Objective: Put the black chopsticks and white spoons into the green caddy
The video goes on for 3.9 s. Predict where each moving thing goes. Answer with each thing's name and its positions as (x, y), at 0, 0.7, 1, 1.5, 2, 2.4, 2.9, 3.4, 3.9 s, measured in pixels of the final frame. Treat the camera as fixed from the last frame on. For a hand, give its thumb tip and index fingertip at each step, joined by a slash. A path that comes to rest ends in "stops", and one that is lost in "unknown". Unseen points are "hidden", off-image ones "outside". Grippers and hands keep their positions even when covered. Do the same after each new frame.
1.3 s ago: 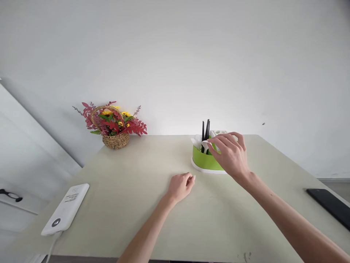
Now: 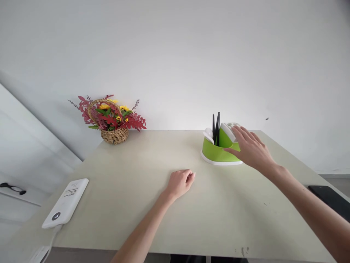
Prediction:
green utensil caddy: (223, 149) (249, 143) (252, 141) stops
right hand: (225, 145)/(231, 127) (250, 141)/(255, 125) (242, 151)/(243, 140) (216, 164)/(213, 165) stops

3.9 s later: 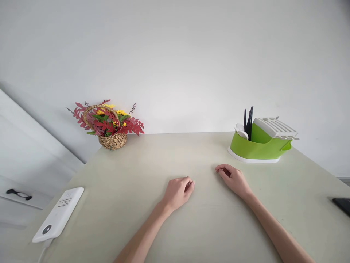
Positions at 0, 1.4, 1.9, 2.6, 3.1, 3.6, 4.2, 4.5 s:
green utensil caddy: (261, 144) (261, 144) (261, 144) (260, 146) (254, 147) (228, 150) (198, 158) (187, 163)
left hand: (193, 183)/(191, 191) (193, 183)/(190, 191) (193, 183)/(190, 191) (193, 184)/(191, 191) (193, 185)/(192, 191) (192, 184)/(190, 191) (175, 173)/(170, 163) (159, 167)/(157, 160)
right hand: (220, 171)/(217, 172) (228, 167)/(226, 161) (243, 165)/(254, 157) (262, 160)/(282, 147) (257, 167)/(268, 152) (232, 172)/(237, 154) (208, 181)/(207, 159) (200, 184)/(200, 165)

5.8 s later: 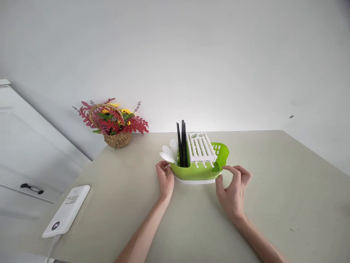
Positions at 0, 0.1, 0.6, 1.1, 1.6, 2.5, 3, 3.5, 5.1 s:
left hand: (168, 166)/(166, 163) (168, 165)/(166, 162) (169, 164)/(167, 163) (170, 165)/(168, 162) (168, 168)/(167, 163) (165, 170)/(164, 169) (159, 126)/(160, 126) (191, 126)/(187, 126) unknown
right hand: (219, 176)/(222, 168) (219, 176)/(224, 172) (216, 178)/(213, 174) (216, 178)/(214, 175) (205, 190)/(214, 200) (203, 187)/(214, 199) (201, 189)/(212, 199) (200, 189)/(211, 198) (200, 191)/(212, 200)

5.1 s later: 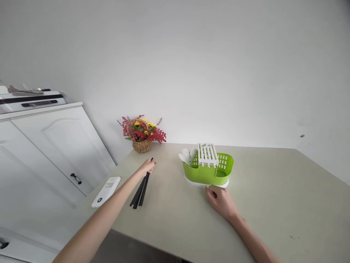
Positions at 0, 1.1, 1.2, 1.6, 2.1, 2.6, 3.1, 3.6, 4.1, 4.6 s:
bunch of black chopsticks: hidden (146, 197) (143, 202) (138, 193) (146, 186) stops

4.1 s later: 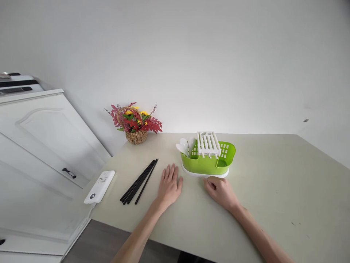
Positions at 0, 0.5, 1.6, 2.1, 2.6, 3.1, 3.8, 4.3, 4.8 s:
bunch of white spoons: (185, 147) (185, 147) (185, 147) (185, 147) (185, 147) (185, 147) (191, 141) stops
left hand: (181, 179)/(179, 167) (181, 179)/(178, 167) (183, 187)/(180, 173) (189, 209)/(187, 188) (183, 203)/(183, 185) (188, 147)/(180, 134) (191, 145)/(191, 139) (193, 145)/(191, 140) (194, 145)/(192, 143)

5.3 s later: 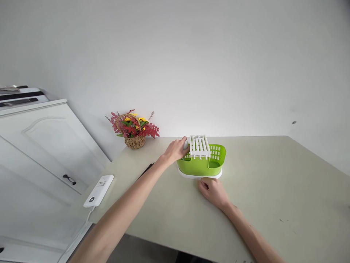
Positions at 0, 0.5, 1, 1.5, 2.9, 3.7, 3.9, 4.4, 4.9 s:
bunch of white spoons: (186, 145) hidden hidden hidden (179, 149) (176, 141) (173, 138) (157, 145) (152, 177)
left hand: (188, 149)/(187, 145) (188, 149)/(187, 146) (186, 148)/(184, 145) (185, 147)/(182, 146) (181, 137)/(181, 138) (171, 127)/(172, 131) (168, 127)/(169, 130) (157, 136)/(154, 142) (160, 167)/(155, 169)

